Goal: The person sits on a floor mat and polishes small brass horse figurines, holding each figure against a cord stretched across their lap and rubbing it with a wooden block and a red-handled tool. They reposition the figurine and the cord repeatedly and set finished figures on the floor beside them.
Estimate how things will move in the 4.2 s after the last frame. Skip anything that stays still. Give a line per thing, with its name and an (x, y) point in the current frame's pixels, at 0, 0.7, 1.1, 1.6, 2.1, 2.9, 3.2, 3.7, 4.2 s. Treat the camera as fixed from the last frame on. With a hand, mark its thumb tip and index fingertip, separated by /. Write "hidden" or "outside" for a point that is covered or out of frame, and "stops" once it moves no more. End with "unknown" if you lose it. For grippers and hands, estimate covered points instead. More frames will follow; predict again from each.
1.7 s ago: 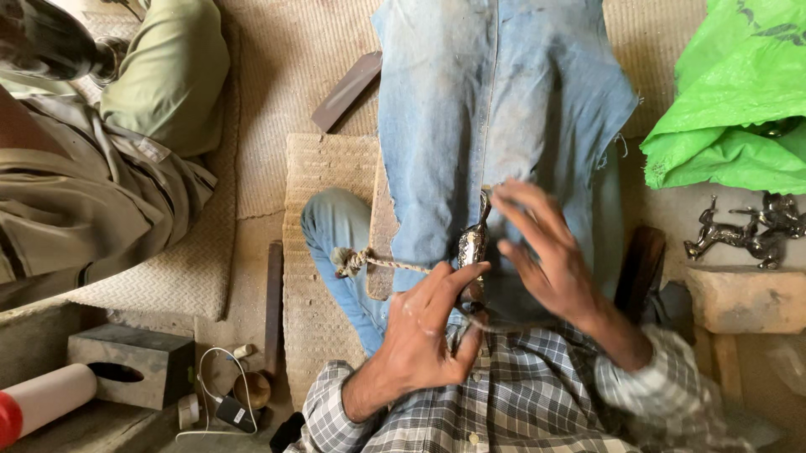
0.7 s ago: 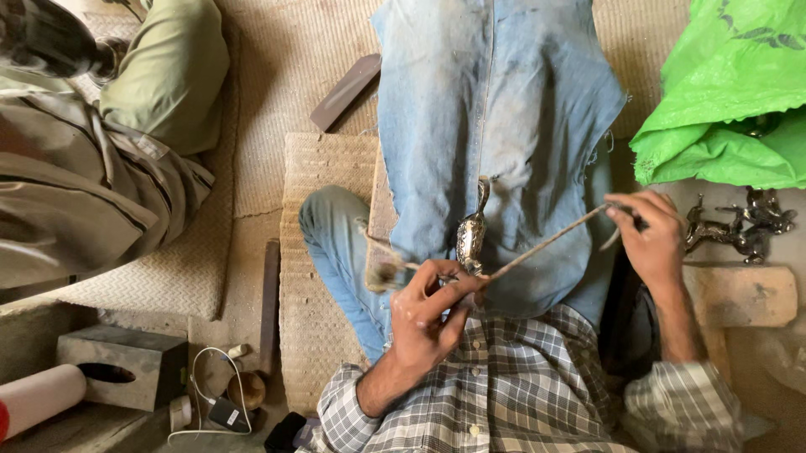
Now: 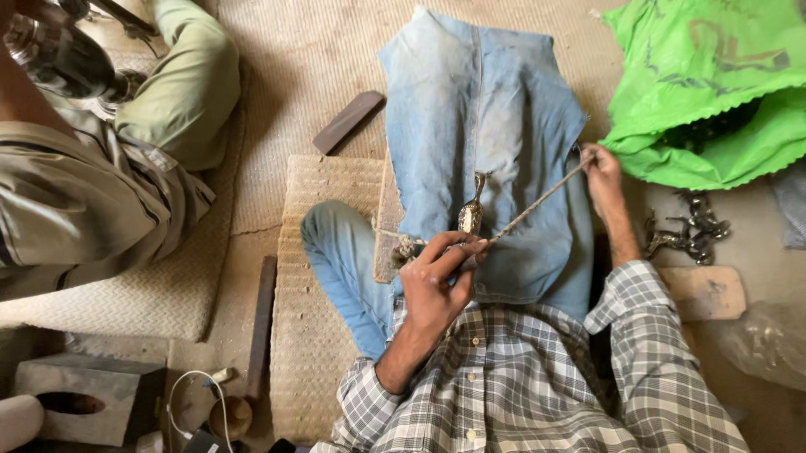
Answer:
brass animal figurine: (470, 219) (472, 219) (481, 213) (490, 205) stops
knotted cord: (499, 235) (493, 251) stops
red-banded metal chisel: (462, 266) (452, 273) (460, 269) (417, 205) (469, 181) (474, 179) (480, 181) (481, 180) (486, 185)
dark wooden striking block: (601, 262) (601, 262) (601, 262) (601, 262) (615, 246) (651, 160) (615, 118) (590, 57) (579, 54)
left hand: (469, 260)/(481, 243) (470, 259)/(480, 240) (467, 268)/(486, 241) (436, 219)/(428, 185) (480, 191)/(470, 170) (488, 193)/(468, 157) (489, 196)/(477, 158) (489, 194)/(478, 153) (491, 196)/(484, 164)
right hand: (578, 139)/(573, 122) (597, 218)/(587, 201) (568, 226)/(568, 214) (593, 261)/(602, 239) (595, 286)/(616, 270) (621, 268)/(612, 231) (599, 235)/(611, 200) (580, 194)/(575, 124) (600, 178)/(566, 124)

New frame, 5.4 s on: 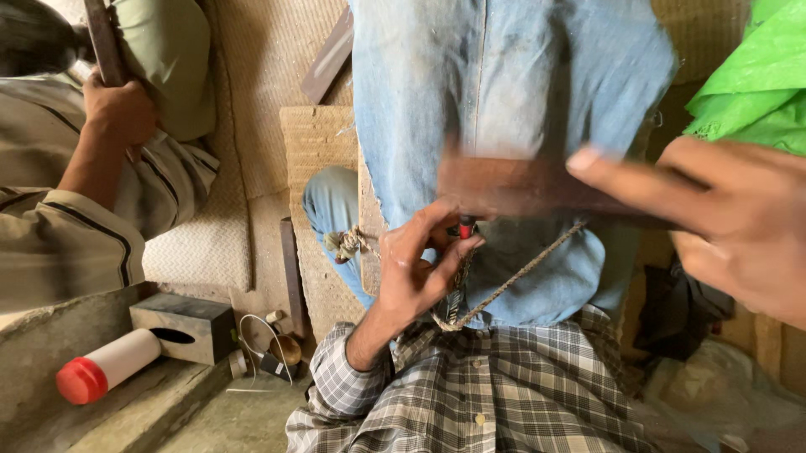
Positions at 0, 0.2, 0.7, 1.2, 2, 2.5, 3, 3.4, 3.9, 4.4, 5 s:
red-banded metal chisel: (465, 229) (466, 229) (465, 226) (457, 222) (458, 241) (469, 249) (468, 248) (467, 248) (470, 244) (468, 245) (457, 234)
dark wooden striking block: (567, 191) (569, 192) (587, 158) (631, 96) (578, 191) (567, 218) (571, 227) (578, 223) (605, 191) (582, 215) (598, 188)
left hand: (474, 239)/(463, 198) (474, 237)/(463, 194) (474, 239)/(468, 194) (470, 235)/(456, 188) (468, 249)/(459, 212) (477, 251)/(472, 231) (474, 250)/(469, 235) (473, 251)/(471, 223) (476, 252)/(473, 219) (475, 252)/(473, 218) (467, 245)/(459, 206)
right hand: (661, 238)/(604, 154) (664, 236)/(608, 151) (682, 224)/(599, 152) (675, 194)/(668, 62) (659, 246)/(628, 169) (636, 262)/(617, 190) (663, 276)/(618, 200) (665, 265)/(622, 193) (668, 258)/(612, 196) (662, 248)/(617, 175) (671, 235)/(652, 152)

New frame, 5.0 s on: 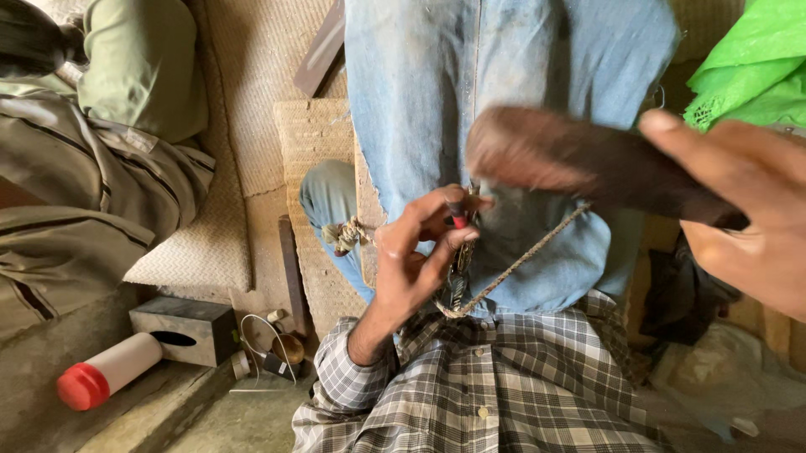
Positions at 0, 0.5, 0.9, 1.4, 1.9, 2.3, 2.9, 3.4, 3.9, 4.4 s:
red-banded metal chisel: (458, 219) (462, 219) (460, 233) (457, 235) (469, 243) (470, 245) (471, 240) (475, 237) (473, 236) (468, 227)
dark wooden striking block: (602, 166) (564, 176) (573, 183) (675, 225) (623, 222) (584, 224) (593, 217) (625, 183) (600, 205) (703, 125)
left hand: (469, 230)/(459, 190) (473, 229)/(461, 190) (456, 243)/(443, 220) (470, 247)/(462, 208) (480, 250)/(479, 222) (481, 247)/(479, 218) (480, 250)/(478, 210) (481, 251)/(481, 212) (480, 252)/(482, 212) (474, 240)/(480, 198)
right hand: (679, 211)/(657, 124) (661, 207)/(600, 128) (656, 229)/(620, 147) (606, 270)/(624, 264) (642, 266)/(682, 221) (674, 276)/(650, 229) (685, 254)/(677, 172) (682, 251)/(672, 164) (689, 235)/(656, 154) (693, 220)/(701, 155)

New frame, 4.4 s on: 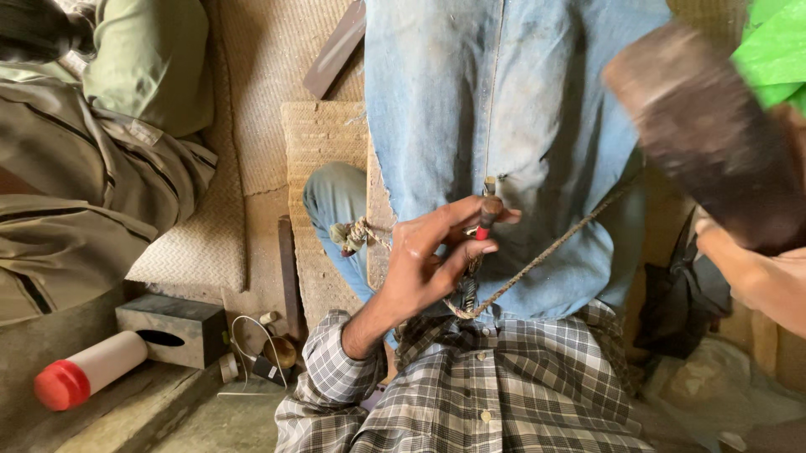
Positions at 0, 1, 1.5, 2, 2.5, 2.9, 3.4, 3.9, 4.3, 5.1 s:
red-banded metal chisel: (484, 229) (496, 234) (502, 242) (504, 241) (503, 242) (495, 244) (494, 242) (500, 234) (505, 224) (504, 235)
dark wooden striking block: (708, 141) (721, 256) (727, 245) (705, 211) (697, 219) (700, 212) (652, 224) (668, 204) (667, 215) (671, 213)
left hand: (488, 242)/(497, 200) (496, 255)/(520, 206) (501, 262)/(529, 216) (498, 258)/(528, 215) (495, 260)/(526, 219) (491, 262)/(518, 220) (495, 255)/(518, 212) (498, 255)/(525, 205) (502, 247)/(528, 200) (497, 256)/(527, 212)
right hand: (697, 232)/(706, 169) (632, 277)/(682, 253) (688, 296)/(759, 263) (706, 288)/(735, 225) (718, 285)/(748, 214) (726, 277)/(748, 196) (736, 275)/(728, 208) (736, 270)/(734, 225) (704, 276)/(715, 204) (704, 277)/(724, 207)

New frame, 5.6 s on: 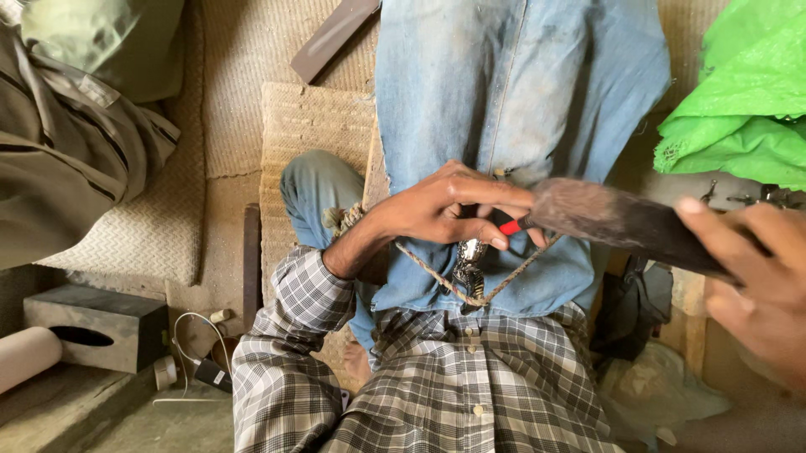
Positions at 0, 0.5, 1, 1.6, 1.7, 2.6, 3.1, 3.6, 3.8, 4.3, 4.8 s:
red-banded metal chisel: (511, 228) (511, 225) (511, 220) (518, 216) (517, 217) (523, 219) (521, 220) (520, 220) (520, 220) (522, 218) (526, 205)
dark wooden striking block: (637, 228) (711, 205) (649, 217) (686, 192) (635, 211) (644, 220) (700, 207) (651, 225) (655, 224) (669, 221) (643, 203)
left hand: (503, 247)/(543, 203) (503, 241)/(541, 201) (512, 237)/(546, 193) (515, 239)/(550, 189) (516, 237)/(552, 192) (510, 240)/(555, 197) (509, 240)/(552, 199) (507, 238)/(553, 198) (506, 240)/(551, 201) (509, 238)/(558, 192) (517, 227)/(558, 179)
right hand: (698, 272)/(734, 203) (711, 272)/(737, 201) (716, 264)/(737, 200) (671, 263)/(689, 199) (670, 265)/(677, 195) (677, 280)/(705, 214) (695, 274)/(731, 208) (698, 271)/(747, 200) (702, 271)/(754, 200) (701, 269)/(718, 208) (682, 257)/(697, 214)

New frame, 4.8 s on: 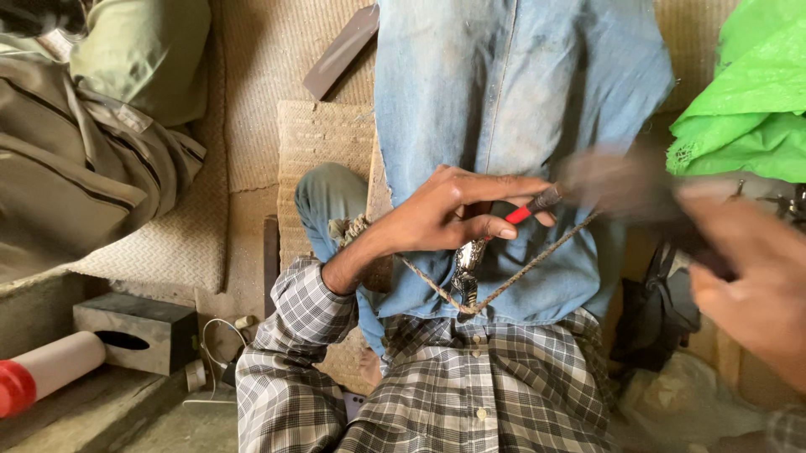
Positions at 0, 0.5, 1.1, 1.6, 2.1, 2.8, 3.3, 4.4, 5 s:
brass animal figurine: (469, 257) (469, 257) (469, 257) (469, 257) (469, 257) (469, 257) (469, 257) (469, 257) (540, 292)
knotted cord: (484, 303) (484, 303) (484, 303) (484, 303) (484, 303) (476, 302) (503, 267) (480, 101) (511, 75)
red-banded metal chisel: (520, 214) (492, 222) (501, 235) (503, 235) (422, 201) (422, 279) (431, 274) (387, 146) (417, 154)
dark wooden striking block: (649, 208) (656, 210) (754, 263) (658, 188) (719, 187) (634, 258) hidden hidden (664, 271)
left hand: (512, 236)/(551, 186) (497, 240)/(516, 187) (493, 252)/(519, 203) (500, 256)/(524, 205) (430, 219)/(422, 176) (424, 269)/(424, 258) (437, 273)/(430, 266) (401, 152)/(397, 149) (440, 148)/(431, 143)
right hand: (692, 263)/(706, 219) (667, 263)/(694, 188) (690, 256)/(709, 257) (653, 265)/(666, 175) (673, 249)/(757, 181) (619, 247)/(653, 218) (639, 156)/(638, 142) (558, 225)/(567, 219) (572, 332)/(575, 302)

